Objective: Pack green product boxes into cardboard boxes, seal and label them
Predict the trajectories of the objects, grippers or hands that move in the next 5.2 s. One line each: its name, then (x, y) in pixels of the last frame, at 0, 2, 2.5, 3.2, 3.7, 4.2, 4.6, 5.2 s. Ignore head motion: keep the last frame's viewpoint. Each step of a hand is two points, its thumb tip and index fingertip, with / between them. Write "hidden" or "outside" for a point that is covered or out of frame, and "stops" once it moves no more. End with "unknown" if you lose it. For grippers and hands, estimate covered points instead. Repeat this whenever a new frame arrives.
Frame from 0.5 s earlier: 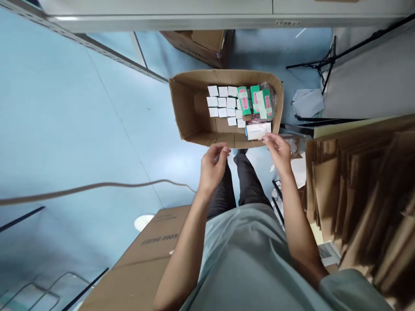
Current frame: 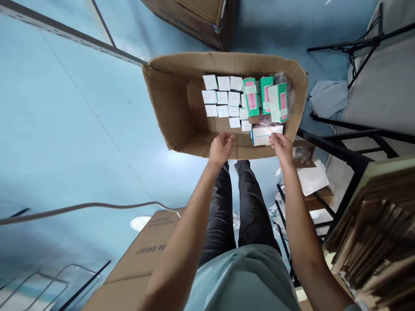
stack of green and pink product boxes: (266, 99) (239, 97) (183, 101) (191, 107) stops
green and white product box: (246, 126) (246, 126) (246, 126) (246, 126) (245, 126) (245, 132) (248, 147) (246, 137)
left hand: (232, 137)/(234, 138) (230, 111)/(227, 106) (179, 118)/(180, 115) (200, 122)/(200, 118) unknown
right hand: (270, 134)/(270, 135) (234, 103)/(238, 99) unknown

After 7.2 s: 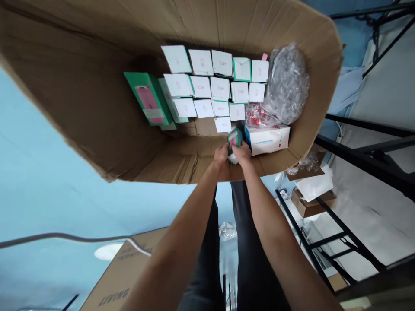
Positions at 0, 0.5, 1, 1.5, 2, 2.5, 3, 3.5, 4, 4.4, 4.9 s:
green and white product box: (235, 143) (294, 280) hidden hidden outside outside outside outside outside outside outside

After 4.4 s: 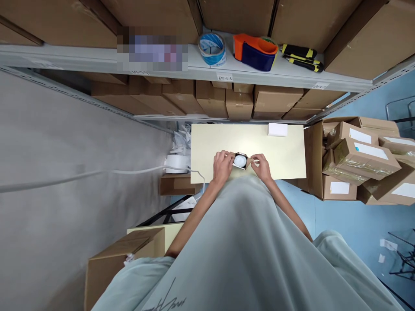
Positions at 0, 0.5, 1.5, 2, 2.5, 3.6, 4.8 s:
green and white product box: (241, 162) (245, 163) (251, 151) (243, 157) hidden (249, 145) (247, 154)
pale blue bottle: (240, 161) (244, 162) (231, 157) (261, 154) (259, 157) (251, 143) hidden
left hand: (234, 158)/(235, 156) (246, 169)/(242, 160) (227, 158)/(222, 143) (235, 154)/(232, 145) unknown
right hand: (252, 162)/(250, 158) (253, 160)/(248, 159) (265, 150)/(258, 149) (275, 151)/(273, 150) (265, 153)/(270, 151) (251, 147)/(251, 139) (246, 149)/(253, 147)

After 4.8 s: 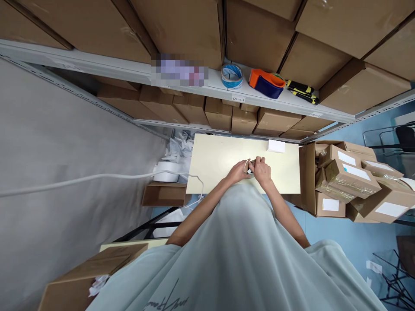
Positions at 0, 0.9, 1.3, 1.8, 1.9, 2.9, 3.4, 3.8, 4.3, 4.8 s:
left hand: (250, 176)/(252, 160) (248, 177)/(252, 165) (249, 179)/(253, 165) (250, 178)/(252, 163) (251, 177)/(251, 162) (252, 180)/(252, 168) (247, 177)/(247, 162) (240, 172)/(242, 161) (241, 176)/(243, 167) (242, 177)/(244, 170)
right hand: (250, 162)/(256, 161) (250, 172)/(253, 165) (255, 172)/(253, 170) (257, 170)/(254, 167) (257, 168)/(256, 165) (255, 174)/(249, 174) (253, 172)/(254, 162) (247, 172)/(245, 165) (245, 176)/(248, 164) (247, 172)/(245, 166)

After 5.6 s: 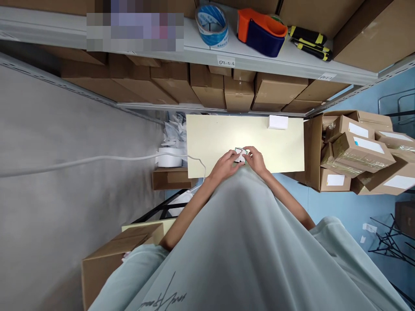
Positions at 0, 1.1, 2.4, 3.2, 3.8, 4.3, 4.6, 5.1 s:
left hand: (242, 164)/(243, 157) (240, 161)/(243, 153) (240, 163)/(240, 158) (239, 163)/(242, 152) (242, 164)/(244, 151) (259, 124)/(261, 114) (264, 81)/(264, 70) (246, 83)/(242, 72)
right hand: (243, 154)/(242, 150) (241, 161)/(240, 153) (245, 164)/(242, 158) (245, 158)/(242, 151) (246, 158)/(242, 152) (267, 123)/(264, 116) (267, 61)/(272, 49) (254, 52)/(263, 46)

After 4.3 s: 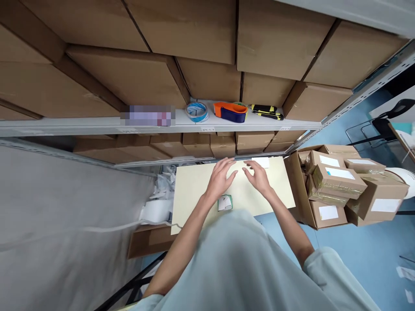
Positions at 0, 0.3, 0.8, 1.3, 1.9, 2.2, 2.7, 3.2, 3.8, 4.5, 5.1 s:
orange and blue tape dispenser: (231, 111) (231, 111) (230, 114) (229, 188) (228, 200) (232, 202) (242, 219) (238, 225) (232, 221) stops
left hand: (236, 171)/(237, 163) (233, 142)/(233, 134) (218, 146)/(216, 139) (205, 199)/(204, 185) (202, 205)/(206, 204) (204, 207)/(208, 209) (208, 215)/(209, 217) (219, 202)/(221, 204) (225, 198)/(226, 198) (226, 196)/(228, 196) (223, 213)/(233, 201)
right hand: (244, 169)/(241, 163) (235, 128)/(239, 120) (226, 123)/(233, 118) (229, 200)/(234, 193) (230, 211)/(232, 205) (234, 215)/(238, 207) (243, 229)/(253, 225) (236, 233)/(242, 235) (229, 227)/(232, 229) stops

